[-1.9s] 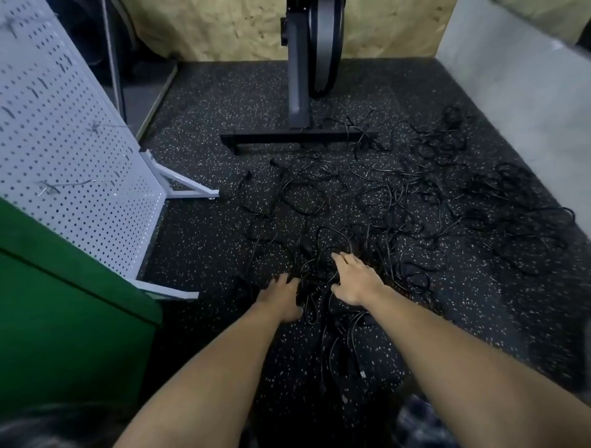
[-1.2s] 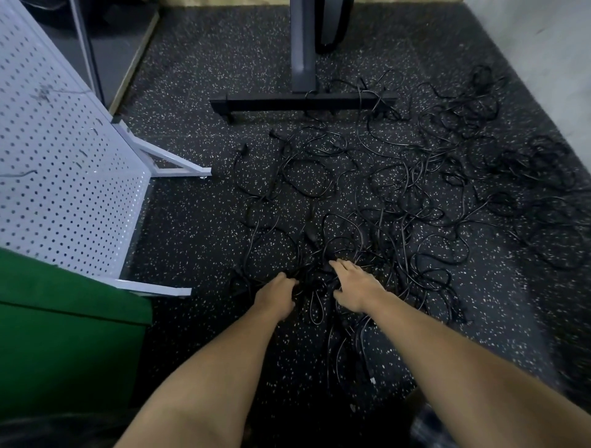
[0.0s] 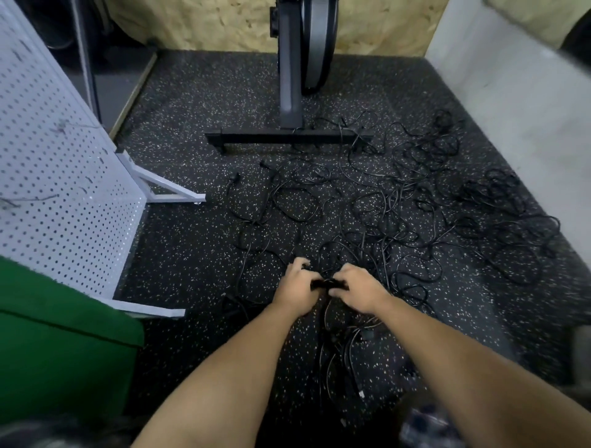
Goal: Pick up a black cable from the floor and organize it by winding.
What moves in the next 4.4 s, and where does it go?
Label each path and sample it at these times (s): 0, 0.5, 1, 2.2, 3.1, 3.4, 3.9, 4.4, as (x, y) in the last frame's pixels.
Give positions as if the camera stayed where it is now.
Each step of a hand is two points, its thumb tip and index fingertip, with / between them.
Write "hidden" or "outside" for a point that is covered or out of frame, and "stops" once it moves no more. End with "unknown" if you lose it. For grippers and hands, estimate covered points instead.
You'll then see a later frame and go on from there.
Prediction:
black power cable: (327, 286) (356, 209) (376, 208) (326, 195) (306, 205) (305, 187) (302, 193) (287, 180)
left hand: (320, 288)/(323, 283) (350, 209)/(348, 199) (369, 204)/(368, 195) (314, 181)/(312, 180) (311, 209)/(304, 194) (288, 164)/(290, 163) (302, 196)/(291, 191) (265, 168)/(263, 166)
right hand: (329, 292)/(333, 289) (356, 217)/(372, 220) (383, 213)/(388, 213) (342, 186)/(336, 185) (319, 185)/(321, 200) (333, 170)/(324, 190) (317, 172)/(321, 192) (315, 160)/(309, 181)

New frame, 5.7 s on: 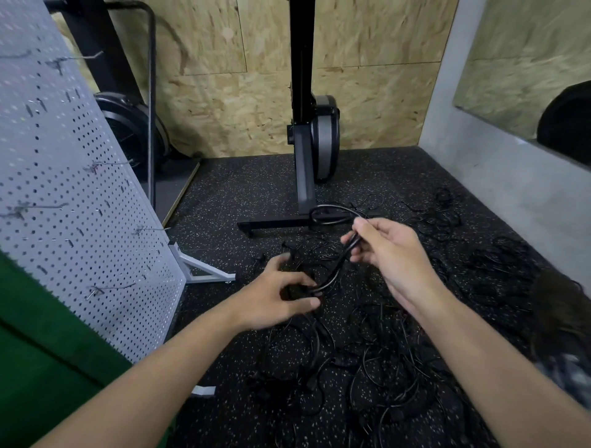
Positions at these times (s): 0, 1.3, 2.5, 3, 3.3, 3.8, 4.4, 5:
black power cable: (338, 265) (323, 257) (322, 281) (319, 260) (320, 253) (304, 273) (307, 276) (314, 284)
left hand: (320, 297)/(319, 291) (320, 312)/(325, 285) (309, 306)/(317, 282) (338, 279)/(339, 283) (327, 275)/(326, 281) (307, 249)/(311, 252) (307, 255)/(308, 251) (297, 249)/(297, 256)
right hand: (358, 222)/(347, 231) (321, 238)/(307, 249) (316, 239)/(304, 250) (309, 205)/(295, 211) (310, 206)/(306, 215) (330, 298)/(322, 290) (322, 299)/(311, 295) (356, 279)/(344, 281)

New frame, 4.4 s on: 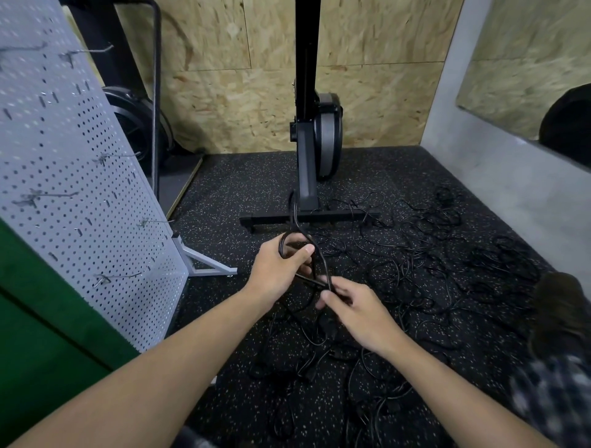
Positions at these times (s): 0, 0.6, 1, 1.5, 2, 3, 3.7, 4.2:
black power cable: (309, 268) (315, 276) (314, 266) (330, 257) (341, 246) (381, 215) (408, 220) (392, 240)
left hand: (310, 248)/(311, 244) (300, 242)/(300, 248) (298, 239)/(301, 242) (337, 230)/(317, 222) (329, 265)/(335, 276) (351, 189)/(357, 185) (349, 284)/(346, 289) (373, 232)/(369, 227)
right hand: (324, 290)/(313, 285) (357, 271)/(345, 274) (346, 255)/(334, 263) (369, 245)/(357, 262) (405, 233)/(394, 251) (378, 237)/(378, 247) (409, 218)/(394, 214) (392, 236)/(395, 238)

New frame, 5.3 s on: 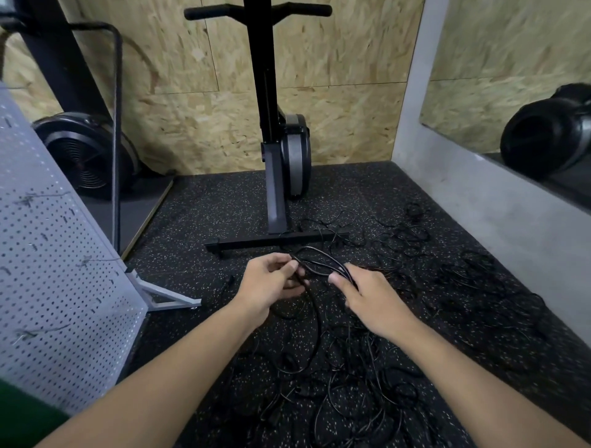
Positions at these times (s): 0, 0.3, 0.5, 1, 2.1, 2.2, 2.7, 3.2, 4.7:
black power cable: (321, 270) (318, 274) (318, 270) (337, 254) (319, 284) (322, 282) (336, 264) (327, 268) (348, 260)
left hand: (293, 265)/(296, 266) (290, 259)/(295, 259) (293, 258)/(298, 258) (322, 335)/(325, 336) (311, 272)/(309, 259) (305, 267)/(300, 253) (308, 288)/(309, 300) (312, 286)/(302, 289) (330, 317)/(317, 322)
right hand: (333, 273)/(338, 287) (321, 280)/(315, 293) (322, 279)/(319, 295) (335, 256)/(325, 271) (320, 302)/(324, 314) (324, 293)/(327, 309) (338, 271)/(336, 288) (330, 276)/(321, 288) (348, 269)/(350, 277)

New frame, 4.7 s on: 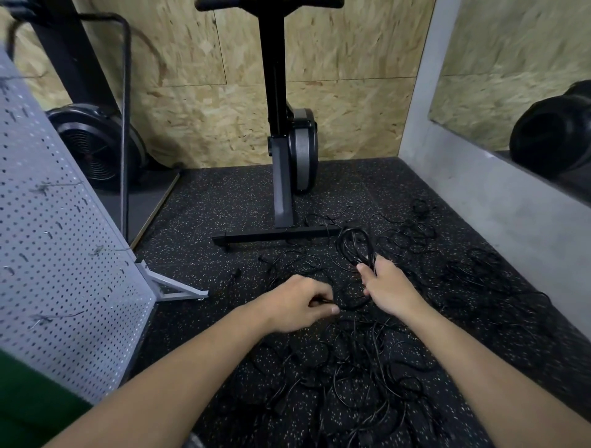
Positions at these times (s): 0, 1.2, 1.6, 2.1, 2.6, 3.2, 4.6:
black power cable: (358, 253) (320, 288) (333, 262) (323, 271) (325, 270) (362, 250) (318, 292)
left hand: (341, 308)/(327, 314) (314, 275)/(310, 267) (309, 283)/(310, 270) (299, 259)/(304, 262) (300, 259)/(298, 259) (332, 319)/(329, 333) (316, 278)/(318, 272)
right hand: (358, 263)/(359, 271) (328, 291)/(336, 305) (345, 268)/(345, 283) (322, 283)/(322, 285) (325, 285)/(319, 289) (359, 259)/(354, 253) (320, 304)/(322, 292)

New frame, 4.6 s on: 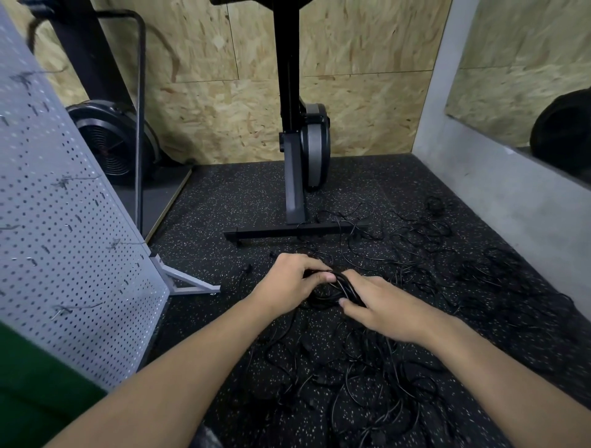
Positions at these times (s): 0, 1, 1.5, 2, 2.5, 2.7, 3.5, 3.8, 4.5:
black power cable: (334, 289) (338, 281) (349, 256) (343, 252) (333, 266) (349, 243) (337, 304) (328, 297) (363, 255)
left hand: (332, 274)/(334, 269) (327, 261)/(325, 260) (326, 258)/(330, 272) (316, 249)/(315, 271) (300, 254)/(300, 258) (318, 273)/(317, 277) (348, 291)/(344, 287) (328, 274)/(310, 272) (349, 293)/(349, 294)
right hand: (336, 301)/(338, 289) (354, 296)/(358, 293) (341, 269)/(347, 271) (337, 258)/(349, 268) (334, 285)/(333, 281) (352, 260)/(352, 248) (344, 318)/(338, 299) (340, 310)/(333, 272) (363, 272)/(370, 236)

